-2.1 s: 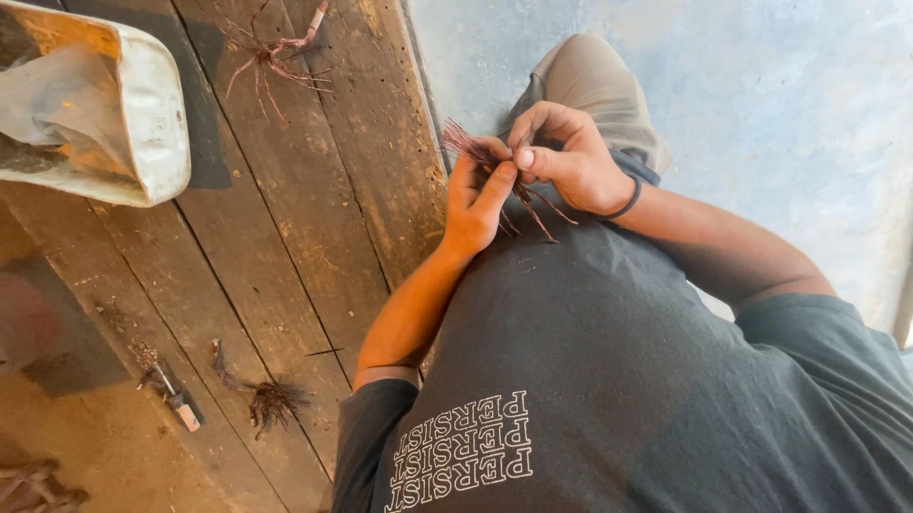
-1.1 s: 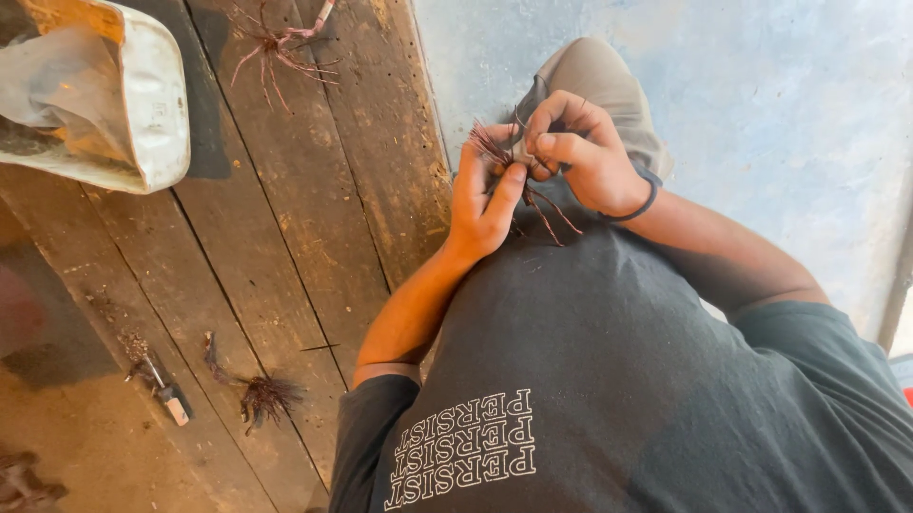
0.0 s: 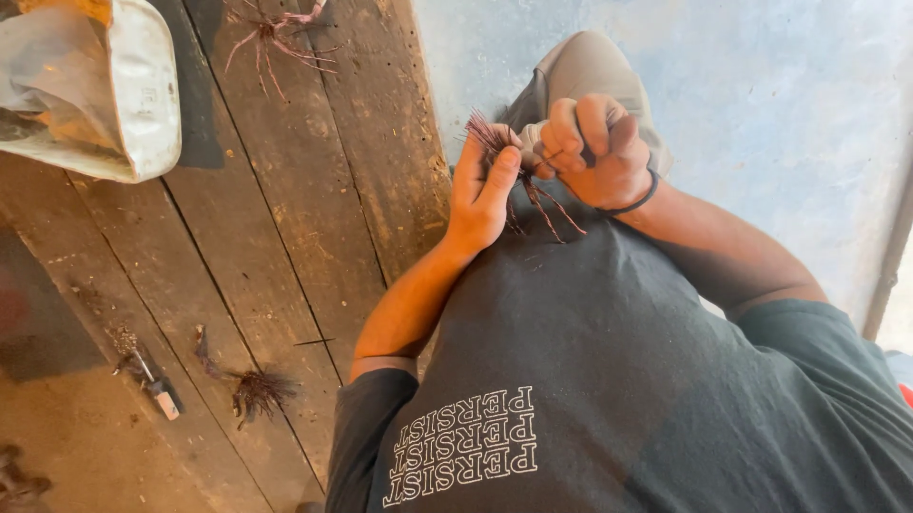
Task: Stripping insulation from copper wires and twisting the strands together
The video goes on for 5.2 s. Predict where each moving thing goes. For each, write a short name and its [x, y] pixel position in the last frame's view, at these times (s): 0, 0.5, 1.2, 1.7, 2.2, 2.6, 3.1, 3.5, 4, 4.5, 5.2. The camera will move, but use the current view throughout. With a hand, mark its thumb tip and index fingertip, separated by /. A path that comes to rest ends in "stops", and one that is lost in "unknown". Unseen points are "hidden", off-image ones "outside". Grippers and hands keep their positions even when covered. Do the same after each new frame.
copper wire bundle: [511, 154] [517, 157] [511, 162] [508, 164] [503, 159] [503, 164] [501, 162] [502, 163] [505, 160] [528, 151] [534, 158]
left hand: [511, 152]/[516, 147] [531, 158]/[525, 160] [518, 156]/[514, 159] [506, 155]/[510, 156] [507, 152]/[508, 154] [506, 151]/[510, 150] [506, 152]/[508, 152] [508, 152]/[509, 154] [515, 150]/[515, 154] [540, 147]/[547, 144] [542, 164]/[550, 147]
right hand: [622, 126]/[599, 150] [534, 144]/[540, 141] [528, 142]/[527, 142] [528, 140]/[528, 144] [523, 143]/[523, 135] [516, 143]/[519, 138] [516, 145]/[522, 141] [522, 145]/[525, 140] [517, 143]/[515, 139] [597, 70]/[573, 129] [569, 142]/[577, 146]

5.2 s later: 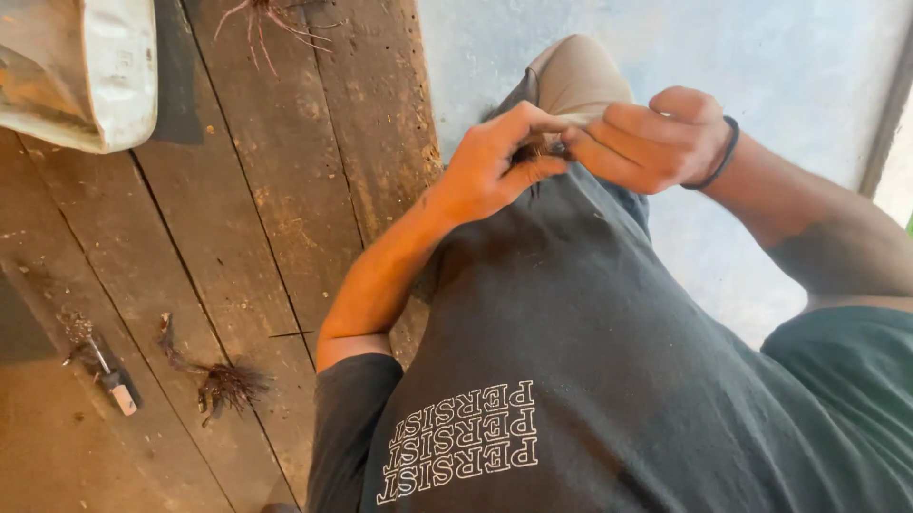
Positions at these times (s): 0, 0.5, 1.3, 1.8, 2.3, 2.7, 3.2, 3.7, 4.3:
copper wire bundle: [548, 147] [534, 179] [523, 184] [517, 165] [516, 160] [520, 163] [510, 150] [493, 97] [540, 116]
left hand: [556, 153]/[562, 137] [557, 166]/[555, 162] [545, 167]/[540, 156] [538, 149]/[533, 143] [531, 147]/[535, 138] [538, 138]/[532, 134] [529, 131]/[529, 123] [498, 82]/[512, 92] [545, 133]/[534, 137]
right hand: [586, 132]/[591, 138] [590, 179]/[582, 170] [554, 188]/[576, 133] [583, 194]/[593, 125] [593, 145]/[589, 145] [590, 137]/[583, 163] [583, 131]/[587, 132] [560, 152]/[560, 160] [537, 127]/[549, 117]

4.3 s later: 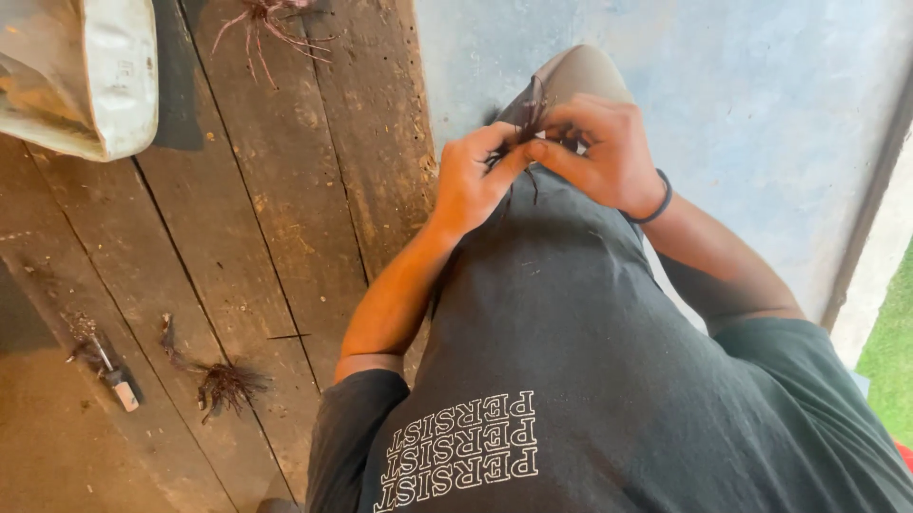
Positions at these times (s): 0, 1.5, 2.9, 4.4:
copper wire bundle: [534, 131] [504, 155] [492, 167] [500, 157]
left hand: [538, 148]/[527, 151] [506, 162]/[504, 150] [505, 172]/[502, 148] [524, 155]/[520, 134]
right hand: [530, 142]/[542, 132] [522, 152]/[521, 154] [508, 168]/[513, 154] [523, 163]/[531, 174]

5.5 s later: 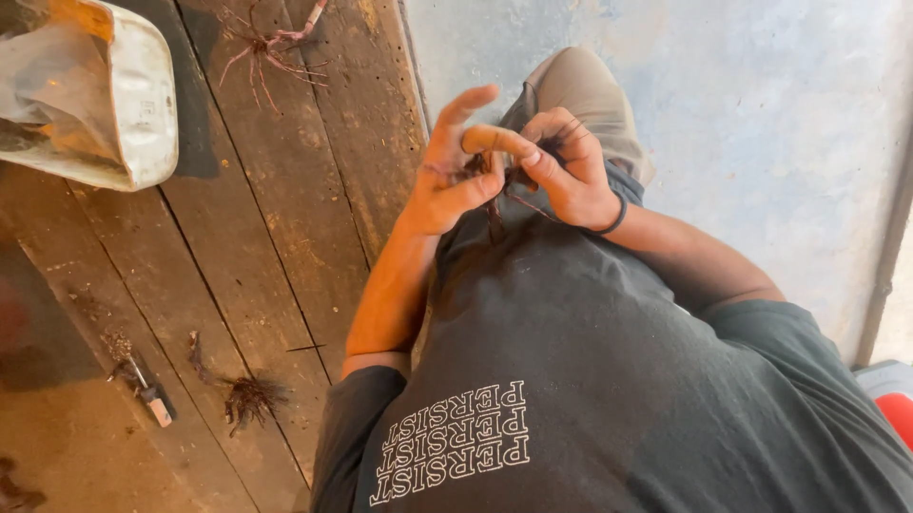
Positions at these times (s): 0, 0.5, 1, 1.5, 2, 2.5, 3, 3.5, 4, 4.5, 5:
copper wire bundle: [492, 174] [501, 156] [482, 149] [482, 154] [476, 156] [478, 160] [472, 156] [470, 163] [470, 164] [481, 160] [479, 154]
left hand: [496, 176]/[483, 92] [524, 165]/[525, 153] [507, 154]/[506, 150] [504, 157]/[501, 140] [503, 151]/[504, 157] [501, 156]/[499, 164] [495, 151]/[493, 154] [500, 155]/[501, 153] [501, 156]/[502, 148] [514, 156]/[512, 156] [506, 150]/[511, 152]
right hand: [528, 157]/[530, 153] [540, 138]/[536, 138] [702, 27]/[688, 29] [512, 145]/[515, 145] [588, 45]/[581, 78] [516, 133]/[520, 138] [517, 123]/[517, 118] [523, 123]/[521, 95] [517, 123]/[523, 123] [514, 135]/[513, 135] [513, 126]/[517, 133]

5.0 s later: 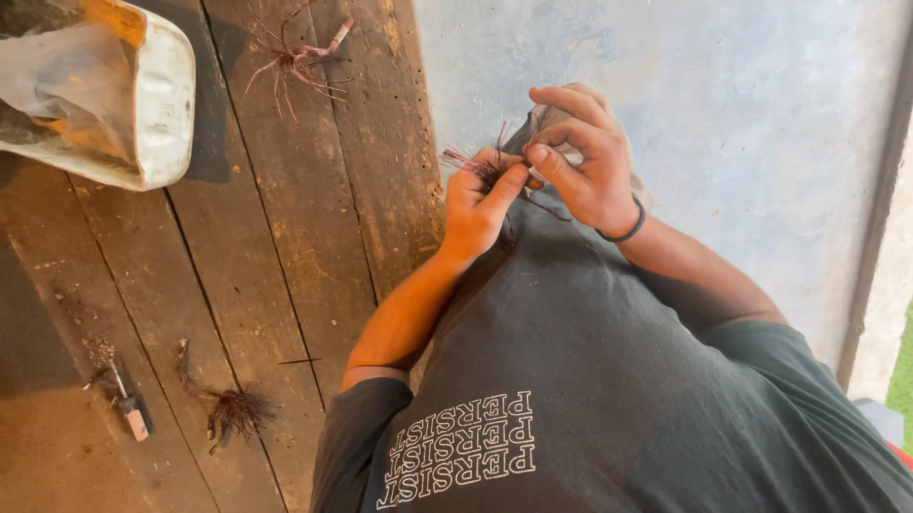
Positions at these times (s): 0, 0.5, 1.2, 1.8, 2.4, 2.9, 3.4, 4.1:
copper wire bundle: [496, 171] [498, 170] [493, 174] [495, 182] [505, 175] [506, 174] [502, 181] [502, 197]
left hand: [522, 169]/[525, 172] [524, 168]/[526, 173] [522, 171]/[525, 164] [529, 179]/[532, 168] [536, 174]/[535, 179] [517, 173]/[528, 196] [502, 165]/[534, 175] [545, 201]/[541, 190]
right hand: [533, 146]/[534, 153] [537, 144]/[532, 144] [545, 139]/[545, 145] [532, 145]/[595, 60] [526, 161]/[519, 145] [540, 147]/[532, 150] [554, 179]/[544, 173] [558, 135]/[546, 143]

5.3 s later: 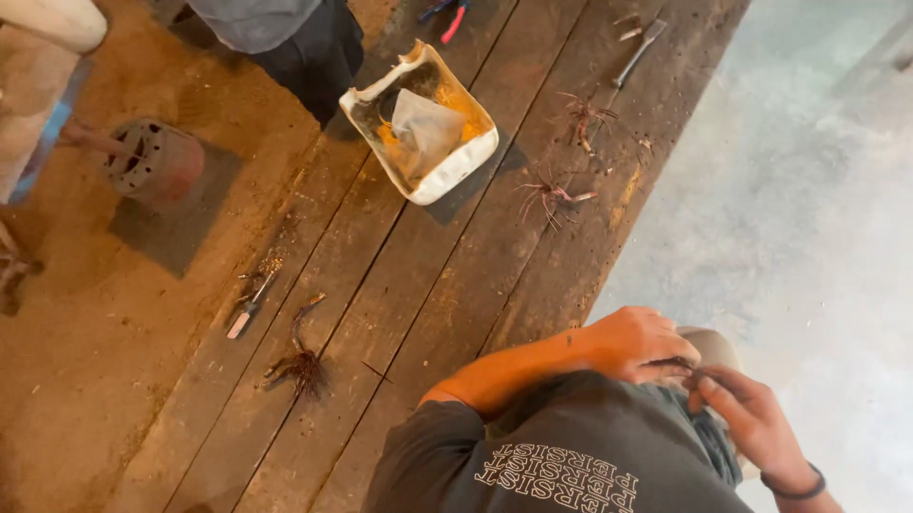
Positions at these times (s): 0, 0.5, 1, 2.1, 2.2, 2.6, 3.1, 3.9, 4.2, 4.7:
copper wire bundle: [679, 368] [673, 370] [676, 360] [663, 358] [671, 359] [671, 369] [664, 355] [658, 345] stops
left hand: [685, 377]/[692, 366] [671, 374]/[683, 364] [676, 372]/[695, 359] [671, 364]/[679, 360] [677, 360]/[694, 361] [669, 362]/[690, 363] [671, 350]/[686, 353] [665, 345]/[676, 344] stops
right hand: [699, 385]/[694, 391] [694, 368]/[689, 383] [699, 361]/[686, 371] [700, 371]/[697, 382] [714, 369]/[708, 391] [702, 378]/[716, 375] [703, 378]/[713, 370] [715, 361]/[708, 372] [708, 368]/[713, 364] [709, 360]/[705, 376]

